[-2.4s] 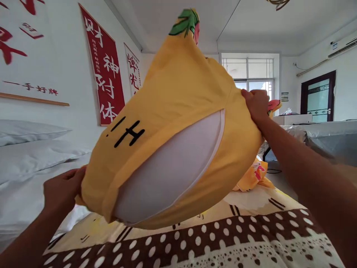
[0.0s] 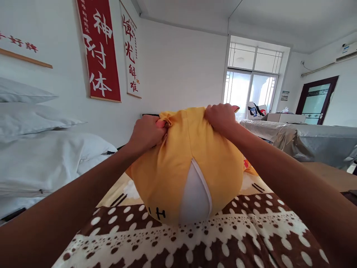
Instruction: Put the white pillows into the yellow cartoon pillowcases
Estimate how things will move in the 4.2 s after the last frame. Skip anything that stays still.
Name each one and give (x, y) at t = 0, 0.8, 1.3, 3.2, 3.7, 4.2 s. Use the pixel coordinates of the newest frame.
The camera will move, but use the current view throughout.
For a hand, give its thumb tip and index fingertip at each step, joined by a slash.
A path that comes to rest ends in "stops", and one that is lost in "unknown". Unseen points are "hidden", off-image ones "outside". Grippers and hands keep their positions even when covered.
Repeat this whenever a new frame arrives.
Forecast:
white pillow in yellow cartoon pillowcase: (189, 165) (238, 167) (216, 182) (158, 183) (176, 184) (186, 202)
right hand: (216, 118)/(215, 121) (137, 149)/(137, 152) (187, 138)/(187, 135) (237, 169)/(232, 168) unknown

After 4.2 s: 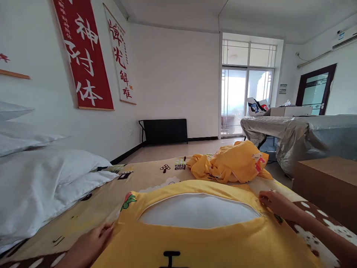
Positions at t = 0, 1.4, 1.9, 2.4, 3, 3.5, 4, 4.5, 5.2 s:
white pillow in yellow cartoon pillowcase: (195, 231) (207, 246) (198, 239) (195, 235) (200, 239) (195, 230) (187, 215) (179, 203) (183, 210)
left hand: (123, 225)/(118, 228) (189, 258)/(182, 257) (139, 211)/(132, 225) (162, 206)/(154, 223) (162, 218)/(157, 222) (130, 177)/(135, 172) (149, 205)/(165, 196) (170, 230)/(173, 226) (174, 226)/(180, 231)

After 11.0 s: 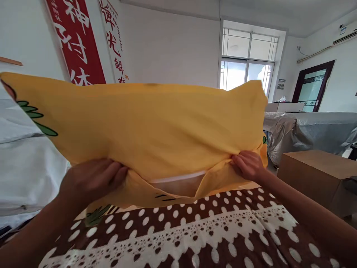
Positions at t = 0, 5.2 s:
white pillow in yellow cartoon pillowcase: (162, 141) (168, 187)
right hand: (233, 165)/(235, 168) (249, 144)/(244, 148)

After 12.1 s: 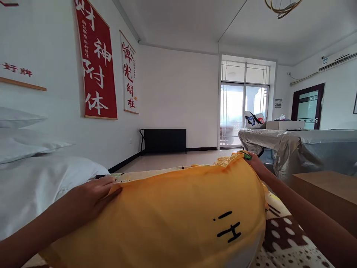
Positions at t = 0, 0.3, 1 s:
white pillow in yellow cartoon pillowcase: (170, 220) (186, 221) (178, 220)
right hand: (240, 161)/(239, 158) (227, 163)/(225, 158) (256, 146)/(256, 149)

